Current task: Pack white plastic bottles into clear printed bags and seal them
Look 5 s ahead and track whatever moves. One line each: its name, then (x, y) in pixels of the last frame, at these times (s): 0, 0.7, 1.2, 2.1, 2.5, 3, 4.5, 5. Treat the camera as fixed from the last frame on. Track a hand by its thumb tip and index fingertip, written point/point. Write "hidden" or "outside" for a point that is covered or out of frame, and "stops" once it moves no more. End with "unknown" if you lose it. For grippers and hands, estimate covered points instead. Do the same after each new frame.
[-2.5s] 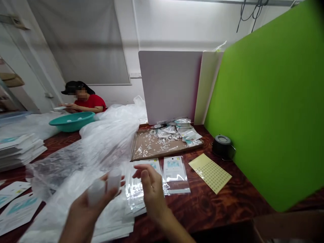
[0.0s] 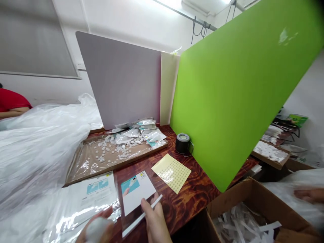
pair of white plastic bottles: hidden (139, 189) (136, 182) (130, 176) (123, 173) (127, 177) (124, 175) (117, 172)
small translucent nozzle insert: hidden hidden hidden (131, 146) (129, 164) (133, 170) (129, 168) (121, 164)
small translucent nozzle insert: hidden hidden hidden hidden hidden hidden (129, 150) (138, 170)
right hand: (148, 198)/(154, 182) (139, 195)/(139, 181) (134, 162)/(136, 158) (128, 148)/(130, 148) (129, 161)/(131, 164) (134, 168)/(134, 171) (126, 152)/(128, 150) (140, 171)/(139, 172)

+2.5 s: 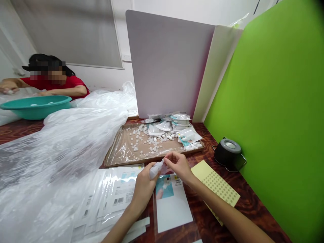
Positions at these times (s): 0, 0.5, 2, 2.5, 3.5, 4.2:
pair of white plastic bottles: (156, 169) (159, 174) (157, 171) (150, 166) (155, 170) (157, 174)
small translucent nozzle insert: (163, 161) (167, 169) (162, 165) (155, 158) hidden hidden
small translucent nozzle insert: hidden hidden (161, 143) (170, 169) (161, 165) (165, 169)
left hand: (160, 169)/(161, 166) (152, 182)/(161, 169) (155, 172)/(160, 170) (155, 165)/(154, 162) (157, 169)/(160, 167) (152, 178)/(160, 166)
right hand: (164, 159)/(165, 162) (168, 167)/(167, 171) (158, 144)/(160, 142) (172, 171)/(171, 172) (161, 163)/(162, 165) (166, 170)/(165, 171)

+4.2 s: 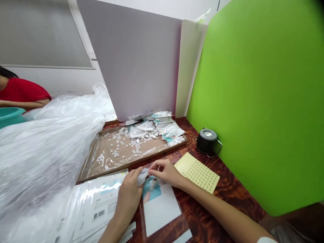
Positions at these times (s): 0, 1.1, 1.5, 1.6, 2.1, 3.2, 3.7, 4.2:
pair of white plastic bottles: (142, 178) (143, 174) (144, 173) (143, 175) (147, 176) (149, 180) (150, 179) (142, 175)
small translucent nozzle insert: (148, 171) (151, 172) (152, 172) (151, 172) (155, 173) (153, 178) (154, 177) hidden

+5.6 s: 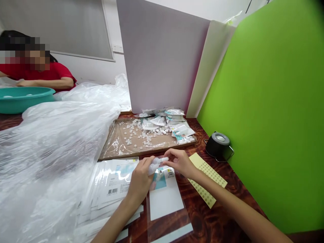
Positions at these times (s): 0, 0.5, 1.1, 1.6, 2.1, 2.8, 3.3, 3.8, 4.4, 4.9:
pair of white plastic bottles: (154, 166) (153, 166) (155, 169) (155, 168) (157, 171) (158, 174) (163, 178) (157, 170) stops
white bottle cap: (165, 160) (163, 161) (164, 164) (164, 163) (164, 165) (165, 169) (170, 176) (165, 163) stops
left hand: (152, 169)/(157, 159) (152, 171)/(158, 160) (151, 173)/(158, 161) (151, 173)/(158, 161) (151, 177)/(160, 164) (152, 182)/(162, 172) (162, 181)/(168, 177) (160, 169)/(160, 164) (159, 169)/(160, 165) (156, 169)/(159, 164)
right hand: (162, 163)/(164, 159) (161, 163)/(160, 162) (165, 156)/(165, 166) (162, 164)/(166, 171) (163, 163)/(164, 176) (165, 173)/(168, 179) (168, 182)/(173, 183) (186, 135)/(187, 135) (182, 135)/(183, 133) (162, 167)/(161, 165)

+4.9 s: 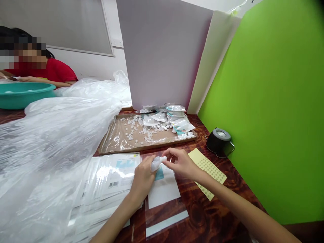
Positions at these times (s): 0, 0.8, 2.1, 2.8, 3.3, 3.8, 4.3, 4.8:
pair of white plastic bottles: (155, 163) (156, 166) (157, 167) (156, 170) (158, 171) (158, 172) (160, 172) (160, 176)
white bottle cap: (164, 159) hidden hidden hidden hidden hidden hidden (149, 162)
white bottle cap: hidden (162, 164) (163, 166) (160, 170) (163, 170) (164, 173) (164, 173) (144, 178)
left hand: (156, 163)/(159, 158) (149, 171)/(158, 160) (148, 172)/(158, 161) (147, 174)/(158, 168) (149, 176)/(160, 168) (148, 177)/(160, 170) (149, 178)/(161, 170) (169, 166)/(163, 157)
right hand: (162, 161)/(162, 160) (161, 166)/(159, 166) (161, 170)/(160, 168) (159, 170)/(165, 177) (164, 173)/(165, 174) (163, 176)/(167, 179) (163, 175)/(168, 181) (177, 162)/(169, 155)

